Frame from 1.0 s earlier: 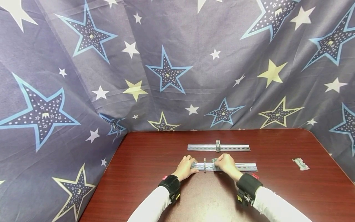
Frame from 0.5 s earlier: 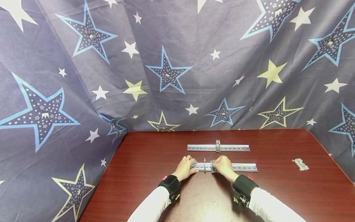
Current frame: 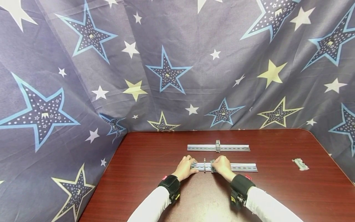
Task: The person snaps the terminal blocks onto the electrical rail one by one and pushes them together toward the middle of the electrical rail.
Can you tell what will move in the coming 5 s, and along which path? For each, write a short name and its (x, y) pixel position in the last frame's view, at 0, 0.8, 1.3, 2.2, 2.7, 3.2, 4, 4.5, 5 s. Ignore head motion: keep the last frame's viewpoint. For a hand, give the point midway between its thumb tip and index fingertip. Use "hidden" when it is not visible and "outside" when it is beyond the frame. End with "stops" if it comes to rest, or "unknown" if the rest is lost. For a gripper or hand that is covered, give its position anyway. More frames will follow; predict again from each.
right hand: (207, 164) (206, 164) (205, 162) (204, 160) (204, 160) (207, 158) (240, 151) (259, 153) (272, 153)

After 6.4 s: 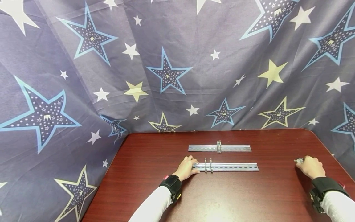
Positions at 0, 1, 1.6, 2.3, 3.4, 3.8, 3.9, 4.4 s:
gray terminal block: (301, 163) (300, 163) (299, 162) (293, 158) (267, 153) (259, 153) (257, 154) (246, 157)
right hand: (292, 162) (292, 164) (291, 162) (285, 159) (260, 151) (252, 151) (250, 151) (240, 153)

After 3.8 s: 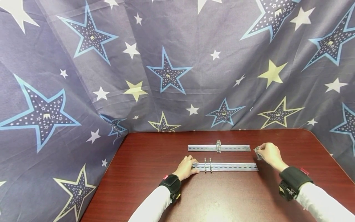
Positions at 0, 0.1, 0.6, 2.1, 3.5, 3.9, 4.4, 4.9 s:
gray terminal block: (258, 153) (257, 153) (246, 156) (227, 164) (221, 166) stops
right hand: (251, 150) (249, 151) (239, 153) (221, 161) (215, 162) (215, 162) (214, 161) (212, 159)

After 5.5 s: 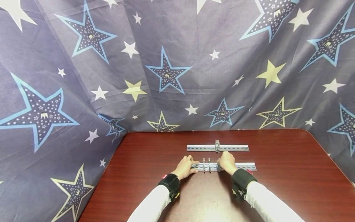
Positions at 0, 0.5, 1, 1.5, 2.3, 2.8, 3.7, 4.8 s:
left hand: (192, 166) (192, 166) (192, 166) (192, 167) (192, 166) (192, 166) (200, 157) (213, 161)
right hand: (212, 159) (218, 156) (228, 155) (234, 159) (235, 165) stops

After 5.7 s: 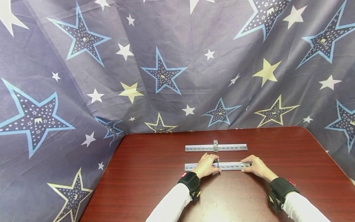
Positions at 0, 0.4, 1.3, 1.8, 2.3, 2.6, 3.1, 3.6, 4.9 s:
gray terminal block: (208, 165) (208, 165) (208, 165) (208, 165) (208, 165) (208, 165) (209, 164) (210, 165) (218, 164)
left hand: (212, 163) (214, 163) (214, 162) (206, 160) (203, 162) (202, 163) (203, 164) (204, 164) (212, 164)

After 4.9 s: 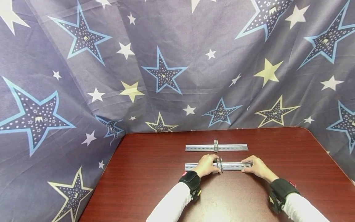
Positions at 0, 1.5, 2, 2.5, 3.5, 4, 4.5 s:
gray terminal block: hidden hidden (203, 165) (202, 165) (210, 164) (214, 164) (217, 164)
left hand: (213, 164) (205, 159) (198, 161) (197, 163) (205, 163) (209, 163) (211, 163)

